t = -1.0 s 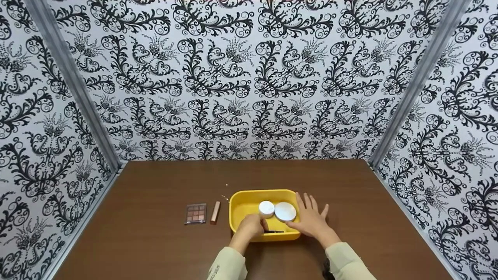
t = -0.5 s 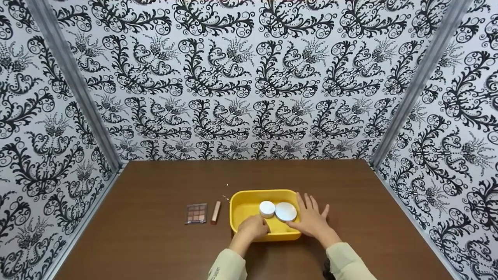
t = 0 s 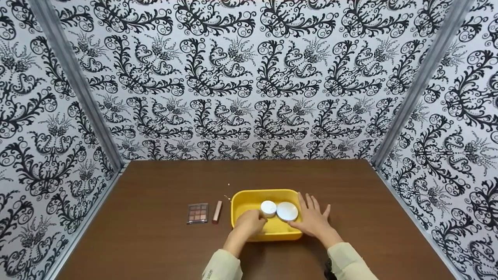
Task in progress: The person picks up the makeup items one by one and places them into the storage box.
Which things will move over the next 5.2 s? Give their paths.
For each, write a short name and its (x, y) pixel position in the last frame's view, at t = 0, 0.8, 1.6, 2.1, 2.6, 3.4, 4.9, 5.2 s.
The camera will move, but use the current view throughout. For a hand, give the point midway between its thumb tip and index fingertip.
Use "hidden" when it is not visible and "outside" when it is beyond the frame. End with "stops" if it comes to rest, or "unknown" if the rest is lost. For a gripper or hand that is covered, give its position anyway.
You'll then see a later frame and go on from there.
rose-gold lipstick tube: (217, 212) hidden (217, 210) (217, 210) (218, 198) (250, 207) (272, 229) (272, 229)
left hand: (266, 224) (234, 201) (220, 215) (218, 214) (219, 203) (250, 211) (275, 229) (269, 220)

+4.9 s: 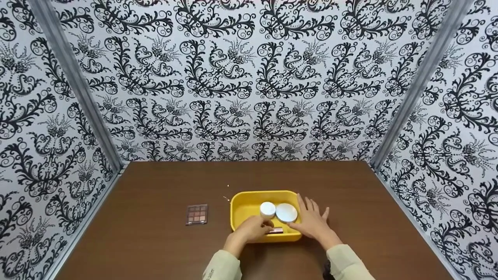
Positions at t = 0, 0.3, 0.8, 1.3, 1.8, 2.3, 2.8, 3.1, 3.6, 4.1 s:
square eyeshadow palette: (197, 215) (197, 215) (197, 215) (197, 215) (197, 215) (198, 214) (201, 217) (200, 219) (206, 207) (223, 203)
left hand: (274, 230) (268, 221) (244, 203) (218, 204) (200, 213) (200, 215) (196, 214) (197, 212) (199, 201) (217, 195)

